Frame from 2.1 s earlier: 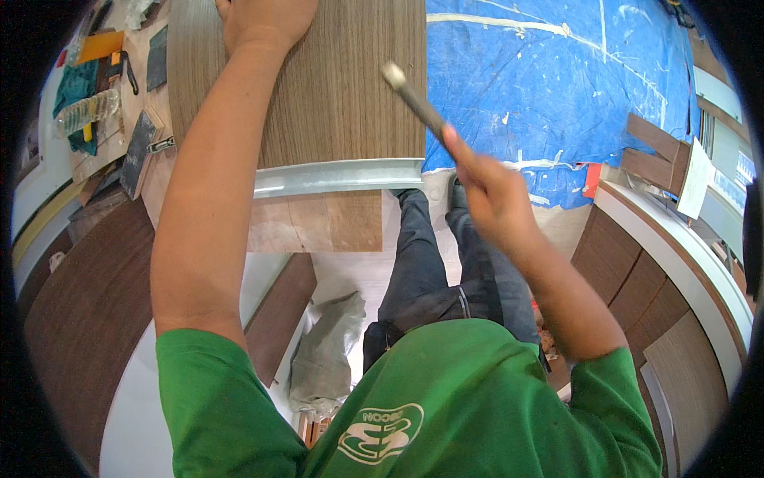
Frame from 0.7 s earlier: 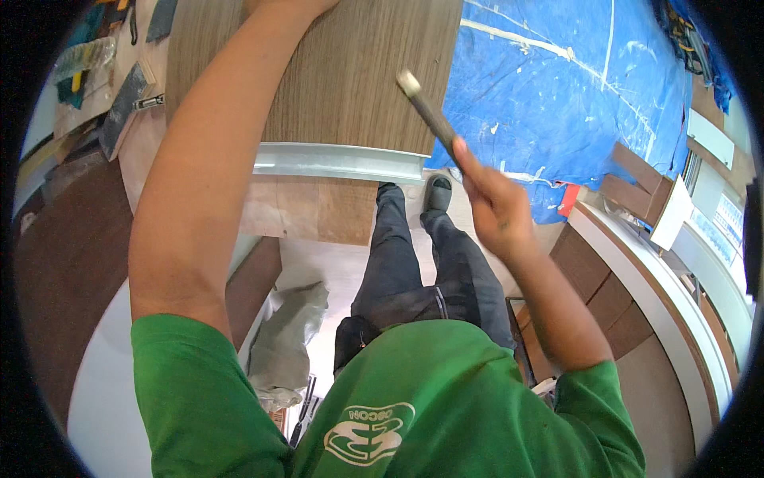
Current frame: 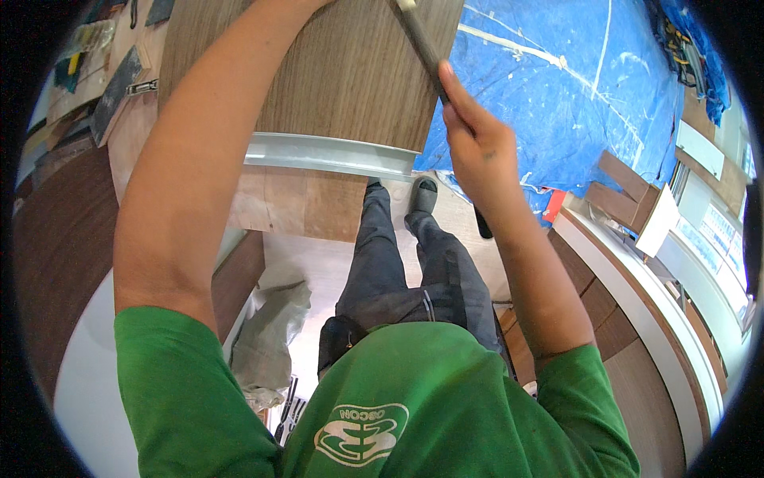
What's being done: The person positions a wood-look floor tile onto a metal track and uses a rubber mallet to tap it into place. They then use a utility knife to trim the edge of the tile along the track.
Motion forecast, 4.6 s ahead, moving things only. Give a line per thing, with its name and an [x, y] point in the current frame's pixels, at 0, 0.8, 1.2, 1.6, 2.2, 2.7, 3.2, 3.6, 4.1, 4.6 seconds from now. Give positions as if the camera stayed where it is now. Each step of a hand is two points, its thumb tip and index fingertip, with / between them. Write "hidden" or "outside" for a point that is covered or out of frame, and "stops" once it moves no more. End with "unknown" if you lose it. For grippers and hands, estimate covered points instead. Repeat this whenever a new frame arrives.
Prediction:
metal file with black handle: [448, 102] [449, 76] [448, 80] [447, 85] [443, 163] [441, 136] [515, 178] [510, 233] [495, 203] [459, 172]
right hand: [448, 126]/[442, 83] [450, 98]/[445, 58] [452, 107]/[443, 66] [450, 111]/[440, 67] [449, 175]/[439, 136] [449, 153]/[439, 112] [506, 172]/[504, 164] [508, 229]/[505, 221] [497, 221]/[487, 218] [468, 196]/[471, 209]

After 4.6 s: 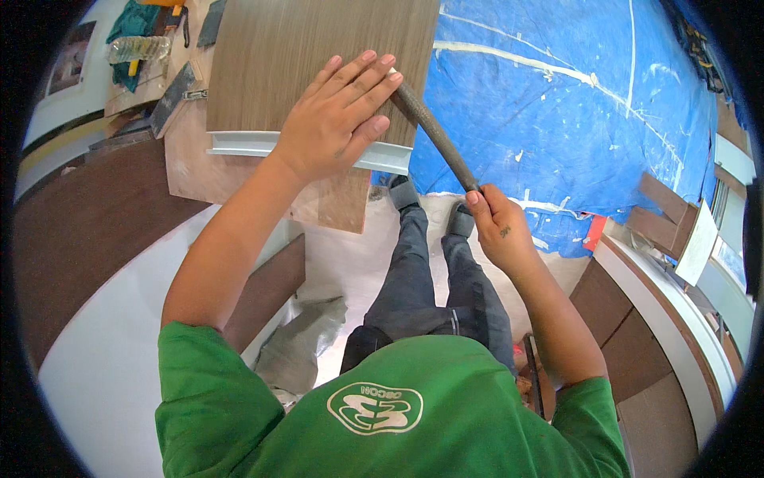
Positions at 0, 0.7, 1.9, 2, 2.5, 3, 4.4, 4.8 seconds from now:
metal file with black handle: [463, 173] [460, 161] [437, 84] [439, 83] [436, 100] [446, 110] [454, 113] [456, 80]
left hand: [386, 117]/[398, 77] [380, 108]/[378, 61] [359, 40]/[358, 3] [362, 38]/[359, 3] [358, 52]/[357, 14] outside unknown
right hand: [470, 195]/[478, 211] [464, 168]/[476, 188] [446, 101]/[459, 128] [446, 101]/[458, 129] [441, 121]/[453, 148] [446, 130]/[459, 157] [455, 136]/[464, 164] [456, 100]/[462, 136]

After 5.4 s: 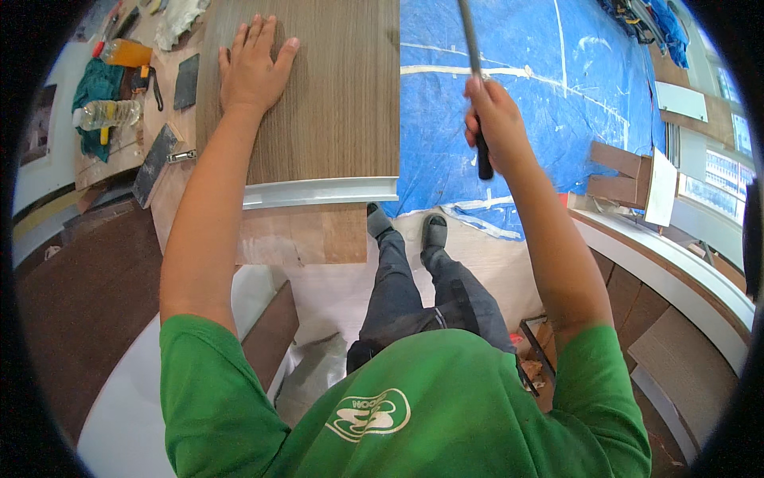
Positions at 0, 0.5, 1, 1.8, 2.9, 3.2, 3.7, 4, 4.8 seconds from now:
metal file with black handle: [476, 72] [537, 213] [548, 150] [598, 130] [593, 152] [613, 132] [578, 125] [548, 160] [576, 180]
wood-look panel with aluminium edge: [304, 69] [300, 45] [300, 7] [300, 7] [300, 7] [300, 7] [300, 7] [300, 7] [297, 15]
left hand: [294, 44]/[267, 17] [408, 145]/[367, 72] [444, 201]/[420, 163] [527, 85]/[556, 39] [517, 115]/[564, 87] [461, 78]/[444, 47] [510, 203]/[482, 210] [484, 222]/[489, 215] [419, 84]/[393, 43]
right hand: [465, 85]/[466, 109] [524, 220]/[527, 230] [540, 161]/[538, 166] [599, 177]/[597, 173] [598, 200]/[596, 196] [612, 191]/[610, 187] [568, 156]/[572, 162] [552, 193]/[549, 184] [583, 212]/[583, 208]

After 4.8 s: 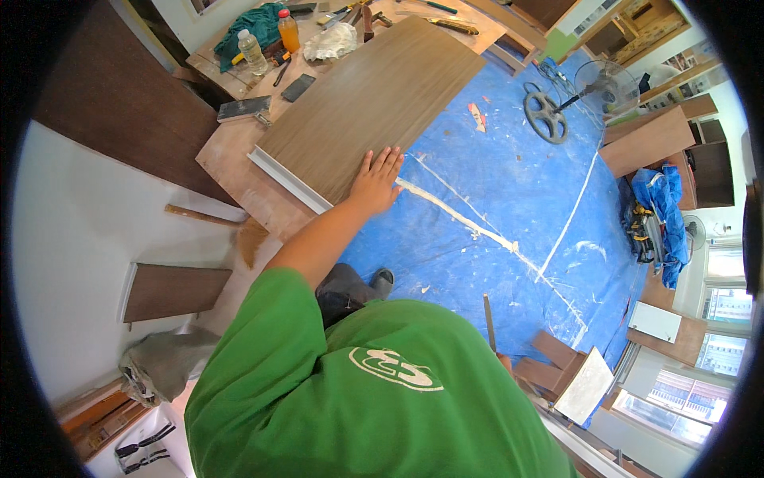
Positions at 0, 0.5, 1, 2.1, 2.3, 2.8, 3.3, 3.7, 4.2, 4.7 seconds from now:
metal file with black handle: [491, 332] [487, 322] [441, 244] [242, 182] [249, 178] [250, 173] [249, 170] [242, 172] [244, 153] [244, 153]
wood-look panel with aluminium edge: [369, 105] [351, 108] [372, 110] stops
left hand: [401, 188]/[402, 155] [394, 177]/[396, 144] [361, 239]/[359, 233] [246, 175]/[248, 187] [250, 173]/[251, 185] [254, 170]/[253, 179] [254, 170]/[251, 177] [245, 169]/[240, 177] [291, 117]/[284, 121] [350, 95]/[330, 83]
right hand: [483, 360]/[485, 358] [480, 351]/[481, 351] [426, 273]/[431, 276] [430, 365]/[436, 365] [421, 358]/[425, 364] [417, 329]/[420, 335] [420, 328]/[421, 335] [425, 317]/[425, 325] [460, 253]/[466, 264] [485, 107]/[490, 114]

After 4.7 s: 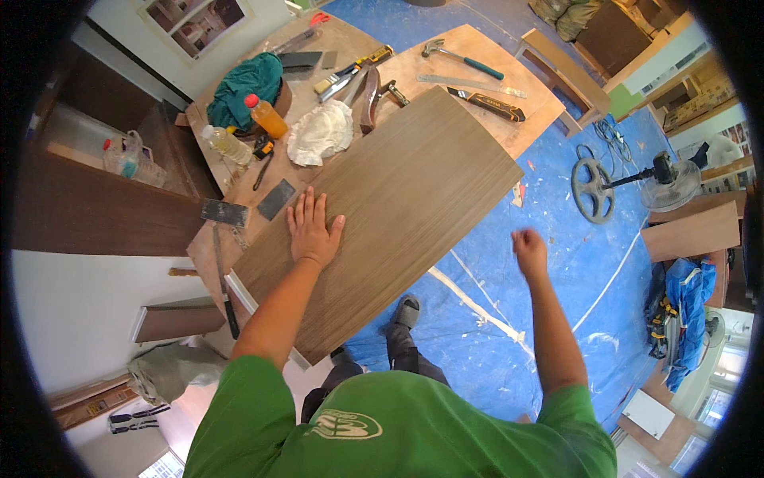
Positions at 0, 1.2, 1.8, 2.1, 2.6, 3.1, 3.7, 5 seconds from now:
steel ruler: [470, 84] hidden hidden [398, 328] [376, 357] [365, 352] [361, 353] [356, 357]
left hand: [340, 217]/[320, 194] [337, 222]/[319, 198] [343, 218]/[326, 194] [350, 219]/[332, 191] [339, 271]/[336, 238] stops

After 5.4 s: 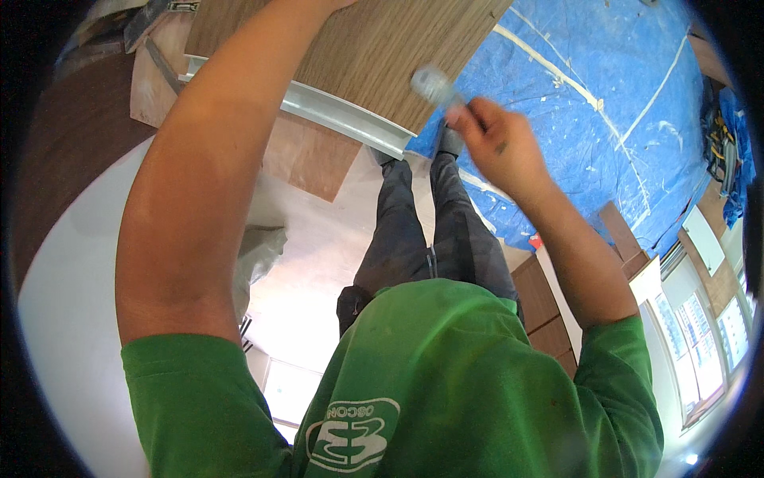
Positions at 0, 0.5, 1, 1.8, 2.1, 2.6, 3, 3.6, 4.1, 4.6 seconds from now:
steel ruler: [474, 122] [486, 96] [468, 120] [449, 134] [472, 113] [463, 124] [483, 70] [561, 15] [546, 43] [523, 82]
right hand: [458, 103]/[474, 117] [455, 108]/[470, 125] [436, 119]/[455, 139] [413, 129]/[434, 144] [442, 92]/[448, 119] [418, 135]/[434, 132] [449, 64]/[466, 74] outside outside [487, 78]/[484, 62]

